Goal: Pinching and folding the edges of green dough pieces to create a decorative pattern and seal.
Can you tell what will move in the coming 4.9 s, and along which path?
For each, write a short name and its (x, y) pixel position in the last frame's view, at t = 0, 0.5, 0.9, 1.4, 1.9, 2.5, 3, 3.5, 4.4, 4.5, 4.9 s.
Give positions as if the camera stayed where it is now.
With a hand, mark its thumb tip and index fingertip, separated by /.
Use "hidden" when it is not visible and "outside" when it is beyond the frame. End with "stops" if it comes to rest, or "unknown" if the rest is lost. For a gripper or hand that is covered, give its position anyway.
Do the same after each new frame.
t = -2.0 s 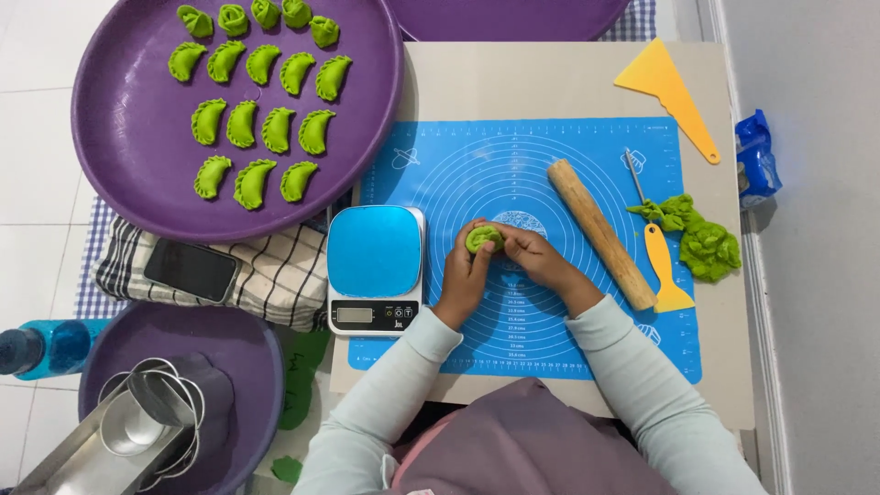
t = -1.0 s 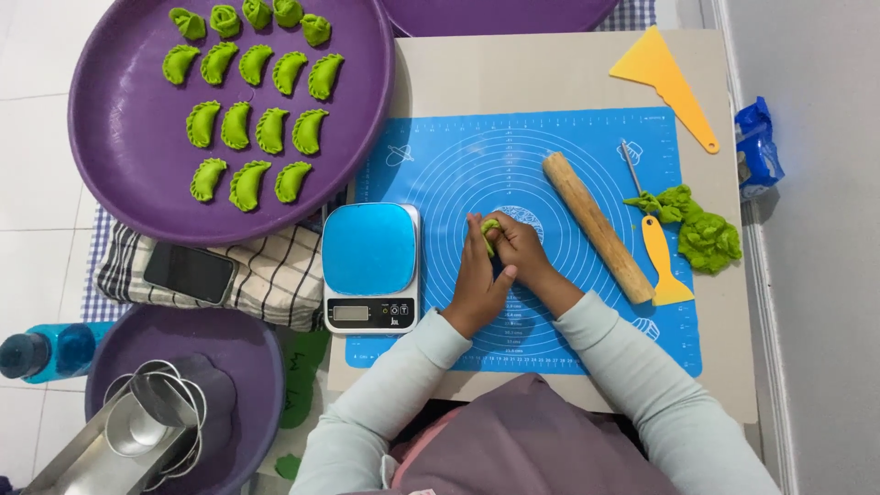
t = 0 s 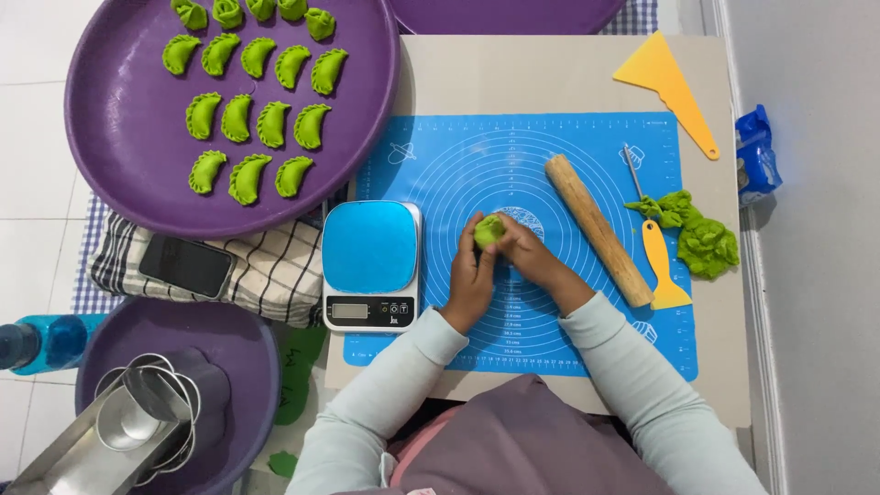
small green dough ball: (488, 231) (487, 230) (480, 237) (491, 241) (486, 249) (493, 254) (504, 260) (515, 266) (477, 236) stops
left hand: (490, 246)/(477, 211) (483, 241)/(482, 213) (475, 239)/(472, 215) (488, 244)/(500, 231) (512, 256)/(494, 239) (505, 259)/(500, 228) (483, 268)/(499, 258) (514, 266)/(533, 254) (449, 194)/(477, 226) (442, 193)/(468, 227) (456, 194)/(468, 210)
right hand: (488, 238)/(480, 227) (492, 225)/(480, 230) (481, 237)/(467, 221) (489, 244)/(474, 208) (500, 230)/(480, 206) (499, 247)/(479, 214) (464, 282)/(462, 250) (526, 238)/(515, 262) (493, 241)/(495, 228) (471, 253)/(488, 244) (477, 238)/(483, 240)

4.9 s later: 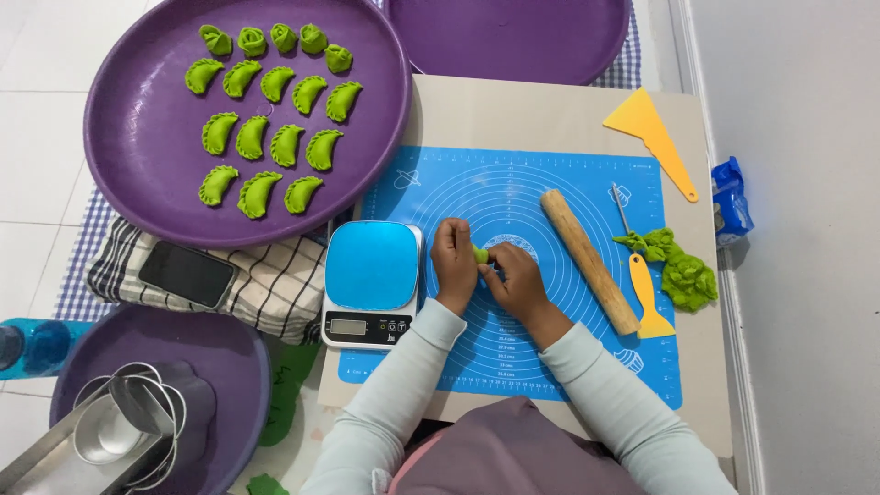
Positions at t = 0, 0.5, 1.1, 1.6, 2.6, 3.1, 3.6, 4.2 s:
left hand: (459, 219)/(469, 234) (460, 219)/(475, 245) (476, 231)/(481, 216) (461, 239)/(461, 231) (430, 218)/(457, 232) (495, 234)/(515, 236) (466, 233)/(452, 214) (468, 249)/(450, 210)
right hand: (476, 261)/(482, 265) (476, 267)/(485, 273) (485, 266)/(495, 284) (467, 281)/(483, 283) (461, 283)/(468, 267) (487, 264)/(489, 259) (478, 267)/(476, 256) (476, 267)/(472, 249)

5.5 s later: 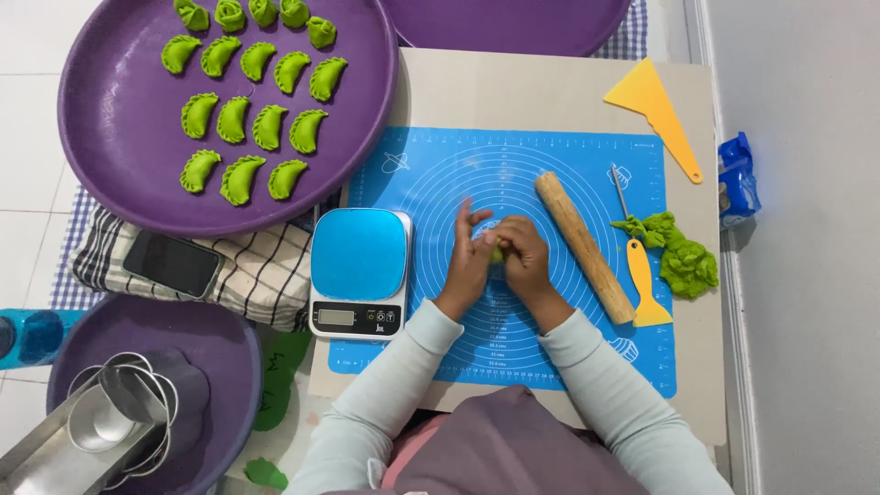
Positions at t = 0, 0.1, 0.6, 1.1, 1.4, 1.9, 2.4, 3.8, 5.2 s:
small green dough ball: (496, 254) (489, 244) (496, 251) (487, 253) (502, 255) (528, 258) (484, 248) (452, 239) (459, 249)
left hand: (490, 234)/(464, 201) (502, 239)/(508, 218) (489, 236)/(507, 240) (478, 239)/(495, 226) (503, 256)/(525, 224) (484, 231)/(500, 238) (481, 228)/(479, 239) (433, 221)/(455, 217) (446, 218)/(463, 255)
right hand: (500, 232)/(484, 236) (503, 233)/(486, 230) (528, 227)/(503, 204) (483, 281)/(472, 233) (512, 263)/(500, 242) (556, 238)/(528, 263) (493, 284)/(495, 226) (460, 256)/(461, 265) (463, 259)/(472, 257)

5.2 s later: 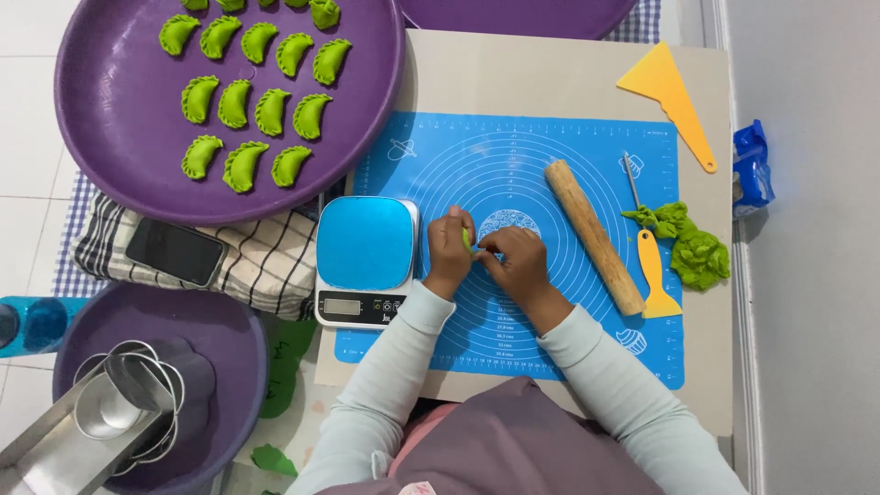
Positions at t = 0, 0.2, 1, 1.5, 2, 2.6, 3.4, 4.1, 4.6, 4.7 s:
small green dough ball: (466, 238) (472, 237) (525, 233) (556, 231) (512, 238) (493, 244) hidden hidden (571, 317) (551, 320)
left hand: (453, 206)/(471, 244) (449, 213)/(477, 232) (452, 221)/(490, 200) (483, 234)/(506, 213) (516, 235)/(538, 229) (488, 231)/(508, 232) (493, 217)/(500, 254) (464, 262)/(533, 266) (500, 309)/(512, 283) (515, 322)/(525, 294)
right hand: (470, 248)/(479, 247) (496, 260)/(492, 229) (499, 256)/(504, 235) (527, 208)/(539, 236) (553, 226)/(531, 228) (495, 245)/(494, 197) (489, 221)/(474, 209) (509, 341)/(489, 276) (645, 298)/(591, 301) (617, 294)/(561, 297)

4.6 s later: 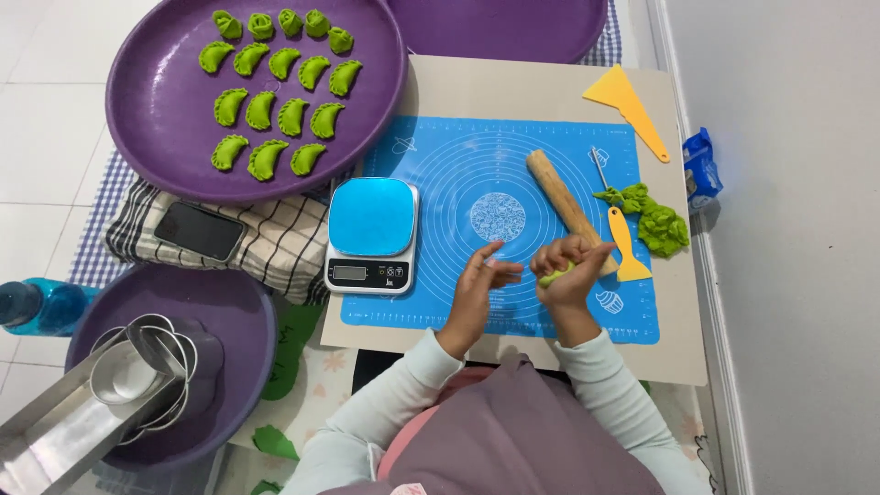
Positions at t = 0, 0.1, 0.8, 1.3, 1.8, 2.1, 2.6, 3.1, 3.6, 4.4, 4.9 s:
small green dough ball: (555, 275) (538, 276) (477, 272) (544, 282) (529, 270) (519, 272) (520, 275) (493, 268) (465, 259) (466, 260) (511, 266)
left hand: (493, 258)/(502, 242) (506, 263)/(513, 244) (450, 238)/(477, 270) (490, 262)/(491, 232) (531, 274)/(540, 271) (521, 272)/(532, 275) (527, 280)/(511, 288) (525, 284)/(524, 270) (441, 219)/(458, 235) (432, 232)/(467, 242) (460, 246)/(489, 231)
right hand: (617, 249)/(572, 262) (593, 245)/(546, 257) (490, 291)/(496, 230) (604, 265)/(546, 279) (543, 256)/(536, 225) (531, 283)/(513, 233) (538, 249)/(520, 272) (559, 254)/(524, 250) (466, 283)/(478, 253) (479, 274)/(487, 262) (526, 271)/(512, 231)

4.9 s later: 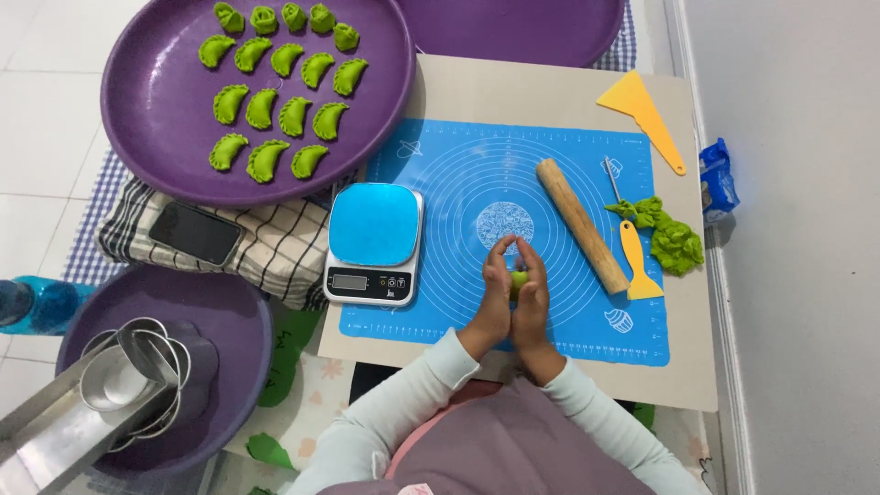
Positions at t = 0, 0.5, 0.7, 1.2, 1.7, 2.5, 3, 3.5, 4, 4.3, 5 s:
small green dough ball: (518, 282) (534, 287) (540, 289) (521, 283) (513, 272) (496, 200) (497, 196) (498, 198) (482, 199) stops
left hand: (465, 260)/(496, 243) (502, 270)/(523, 251) (533, 291)/(538, 268) (530, 290)/(526, 254) (495, 272)/(505, 241) (484, 183)/(496, 172) (497, 189)/(502, 176) (497, 196)/(500, 182) (473, 195)/(481, 190) (475, 194)/(489, 195) (496, 194)/(491, 189)
right hand: (535, 290)/(519, 244) (571, 274)/(532, 301) (559, 273)/(528, 288) (521, 275)/(515, 265) (507, 290)/(514, 243) (484, 208)/(488, 182) (515, 196)/(493, 187) (498, 202)/(491, 193) (503, 193)/(483, 178) (491, 213)/(482, 186) (505, 203)/(483, 184)

